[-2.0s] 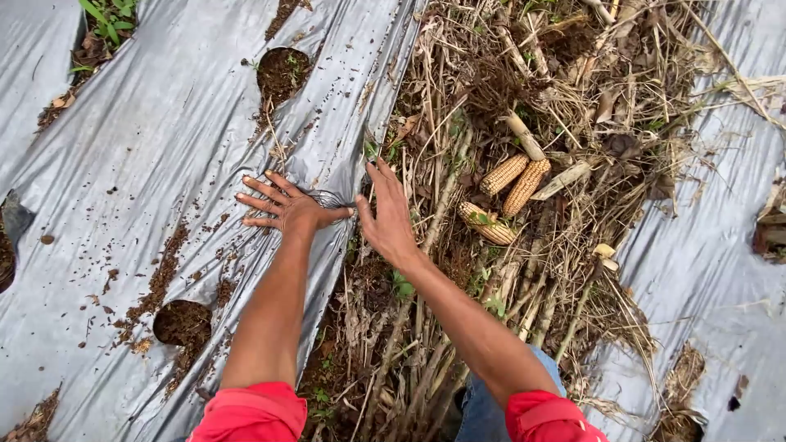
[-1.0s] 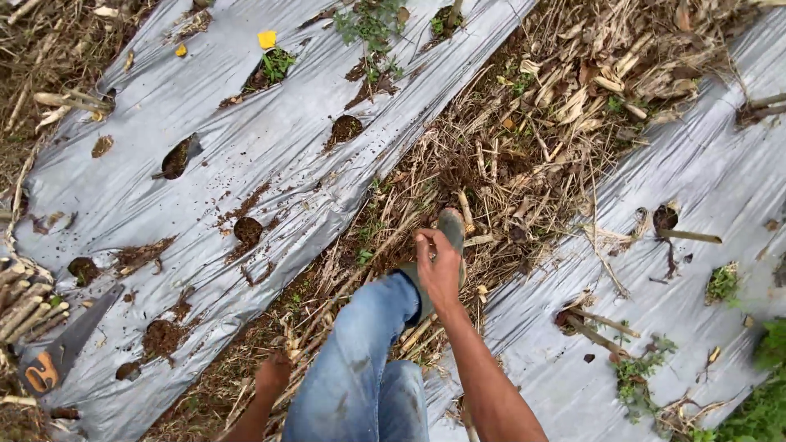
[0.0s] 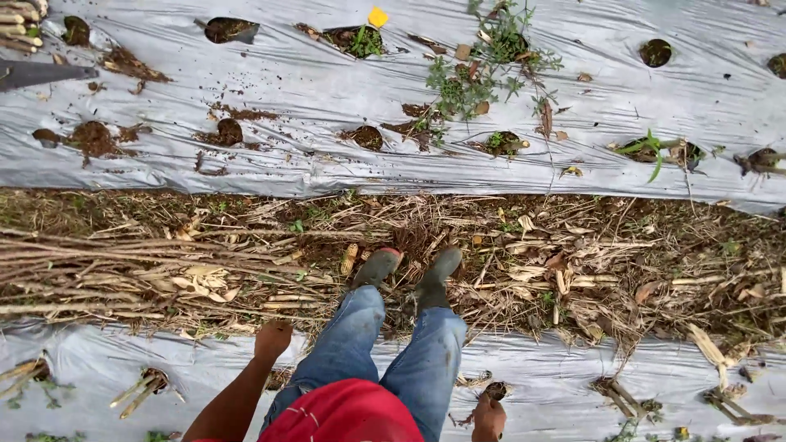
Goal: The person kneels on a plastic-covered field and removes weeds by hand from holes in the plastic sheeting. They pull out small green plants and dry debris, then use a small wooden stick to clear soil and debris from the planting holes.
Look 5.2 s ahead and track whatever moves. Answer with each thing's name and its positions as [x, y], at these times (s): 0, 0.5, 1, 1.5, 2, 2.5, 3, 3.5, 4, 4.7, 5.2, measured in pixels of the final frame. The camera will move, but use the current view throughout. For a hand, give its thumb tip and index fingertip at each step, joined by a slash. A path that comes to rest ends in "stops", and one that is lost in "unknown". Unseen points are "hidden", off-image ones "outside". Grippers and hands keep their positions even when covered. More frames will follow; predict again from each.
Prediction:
small weed clump with a yellow leaf: [366, 37] [366, 37] [366, 37] [352, 39] [364, 35] [374, 28] [373, 33] [403, 55] [571, 212] [580, 219] [580, 219]
left hand: [289, 323]/[283, 326] [358, 170]/[340, 165] [388, 96]/[355, 73] [389, 99]/[356, 79] [390, 98]/[357, 76] [389, 98]/[356, 76] [389, 98]/[357, 76] [390, 99]/[357, 77] [389, 103]/[361, 85] [449, 123]/[438, 100] [438, 90]/[443, 84]
right hand: [486, 394]/[478, 406] [447, 167]/[449, 156] [380, 77]/[385, 59] [354, 55]/[354, 42] [356, 50]/[361, 45] [370, 39]/[375, 39] [369, 50]/[370, 45] [395, 57]/[394, 56] [535, 208]/[547, 213] [458, 141]/[471, 128] [458, 138]/[472, 126]

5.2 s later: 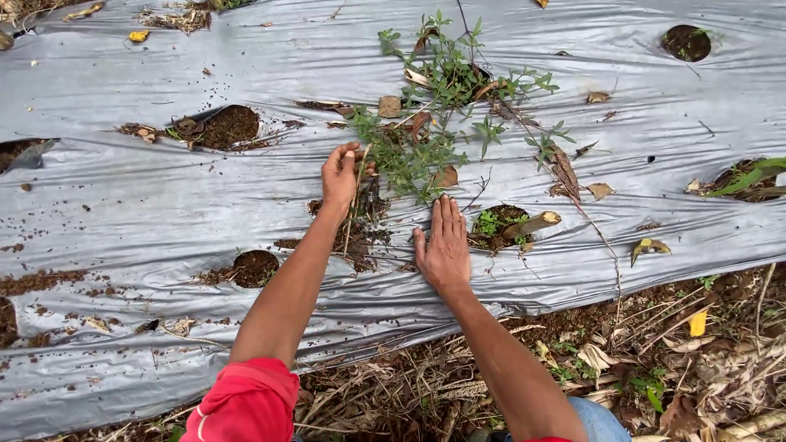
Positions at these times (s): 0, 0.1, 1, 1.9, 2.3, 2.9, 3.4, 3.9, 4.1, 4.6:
leafy green weed sprig: [391, 152] [387, 163] [403, 157] [402, 154] [403, 159] [392, 160] [380, 161] [366, 161] [365, 163] [393, 170]
left hand: [356, 156]/[361, 145] [353, 169]/[361, 152] [374, 167]/[391, 158] [378, 159]/[382, 149] [380, 171]/[380, 172] [376, 175]/[381, 162] [385, 151]/[376, 162] [380, 158]/[366, 161] [383, 157]/[368, 160] [380, 149]/[394, 155]
right hand: [416, 231]/[436, 204] [416, 233]/[434, 205] [408, 188]/[409, 177] [410, 187]/[423, 163] [409, 189]/[418, 173] stops

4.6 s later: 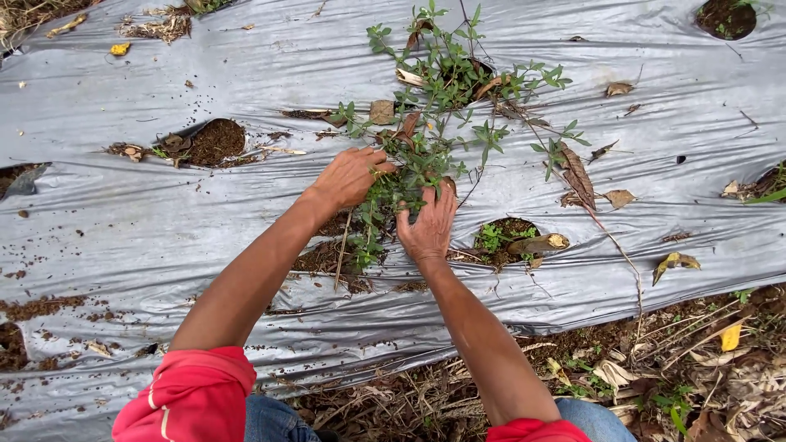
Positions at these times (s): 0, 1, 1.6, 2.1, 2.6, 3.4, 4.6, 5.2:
leafy green weed sprig: [387, 190] [409, 187] [420, 185] [401, 176] [410, 175] [405, 174] [354, 174] [353, 196]
left hand: [372, 169]/[388, 173] [371, 181]/[375, 178] [394, 174]/[383, 177] [370, 183]/[373, 180] [379, 175]/[381, 179] [371, 182]/[373, 188] [378, 170]/[363, 181] [368, 180]/[369, 170]
right hand: [404, 207]/[420, 194] [399, 207]/[429, 183] [397, 217]/[417, 188] [403, 215]/[417, 193] [404, 221]/[420, 191] [402, 211]/[422, 191] [403, 211]/[417, 192] [398, 205]/[407, 182]

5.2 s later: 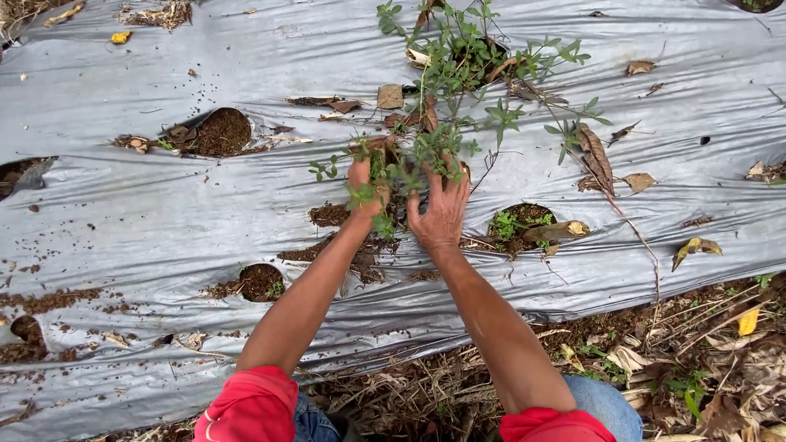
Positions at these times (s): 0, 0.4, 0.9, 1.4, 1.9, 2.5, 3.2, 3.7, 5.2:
leafy green weed sprig: [365, 182] [332, 182] [276, 103] [322, 230] [629, 387] [588, 396] hidden hidden hidden
left hand: [381, 165]/[382, 155] [344, 160]/[352, 170] [321, 92]/[327, 104] [356, 242]/[366, 246] outside/[637, 385] [522, 269]/[529, 231] [511, 289]/[480, 229] [517, 299]/[477, 226] [520, 297]/[477, 224]
right hand: [414, 191]/[424, 167] [411, 188]/[416, 160] [414, 189]/[425, 162] [422, 214]/[428, 181] [632, 280]/[627, 261] [586, 245]/[588, 241] [544, 227]/[545, 227] [545, 211]/[546, 234] [548, 207]/[556, 228]

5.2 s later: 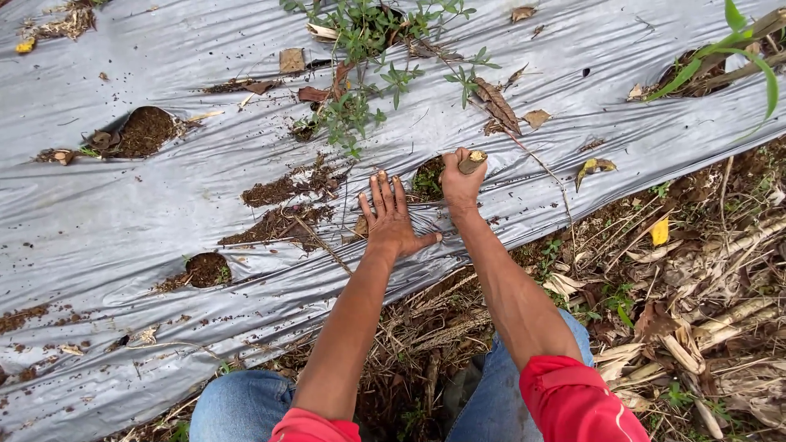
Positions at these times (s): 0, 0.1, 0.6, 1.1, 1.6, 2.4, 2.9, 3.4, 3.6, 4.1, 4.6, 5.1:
cut corn stalk stub with roots: [469, 163] [475, 165] [420, 204] [476, 178] [471, 155] [491, 152] [459, 174] [436, 192] [469, 152] [492, 148] [488, 154] [509, 173]
left hand: [443, 239]/[395, 179] [442, 239]/[395, 179] [441, 242]/[397, 181] [440, 242]/[394, 180] [440, 236]/[394, 176] [442, 236]/[394, 177] [441, 241]/[395, 177] [443, 245]/[396, 181] [443, 242]/[394, 178] [442, 241]/[394, 180] [450, 240]/[399, 190] [454, 248]/[404, 195]
right hand: [450, 151]/[459, 168] [454, 153]/[463, 168] [404, 203]/[412, 208] [457, 159]/[472, 181] [444, 145]/[455, 161] [464, 146]/[467, 155] [435, 168]/[435, 176] [418, 183]/[422, 198] [450, 150]/[455, 159] [467, 134]/[480, 136] [464, 140]/[470, 151] [497, 154]/[496, 173]

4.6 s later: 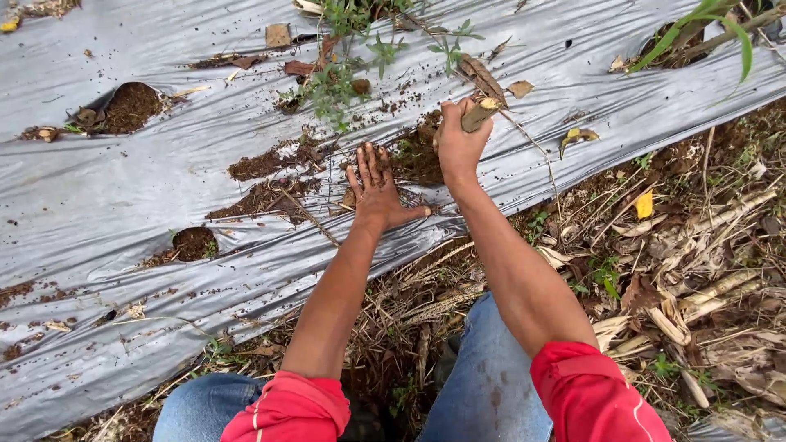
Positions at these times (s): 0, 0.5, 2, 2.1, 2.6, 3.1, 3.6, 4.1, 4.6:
cut corn stalk stub with roots: [470, 119] [491, 138] [420, 145] [427, 140] [644, 224] hidden hidden hidden hidden
large bushy green weed: [354, 12] [354, 12] [354, 12] [354, 12] [354, 12] [354, 12] [354, 12] outside outside
left hand: [436, 211]/[386, 163] [439, 215]/[390, 167] [411, 183]/[410, 149] [418, 178]/[424, 149] [436, 232]/[442, 203] [362, 161]/[356, 145] [337, 146]/[319, 139] [343, 139]/[317, 135] [334, 138]/[317, 122]
right hand: [447, 102]/[453, 114] [479, 117]/[477, 135] [407, 172]/[426, 137] [413, 170]/[434, 139] [583, 239]/[588, 237] [489, 211]/[494, 188] [430, 111]/[432, 114] [349, 40]/outside [360, 34]/outside

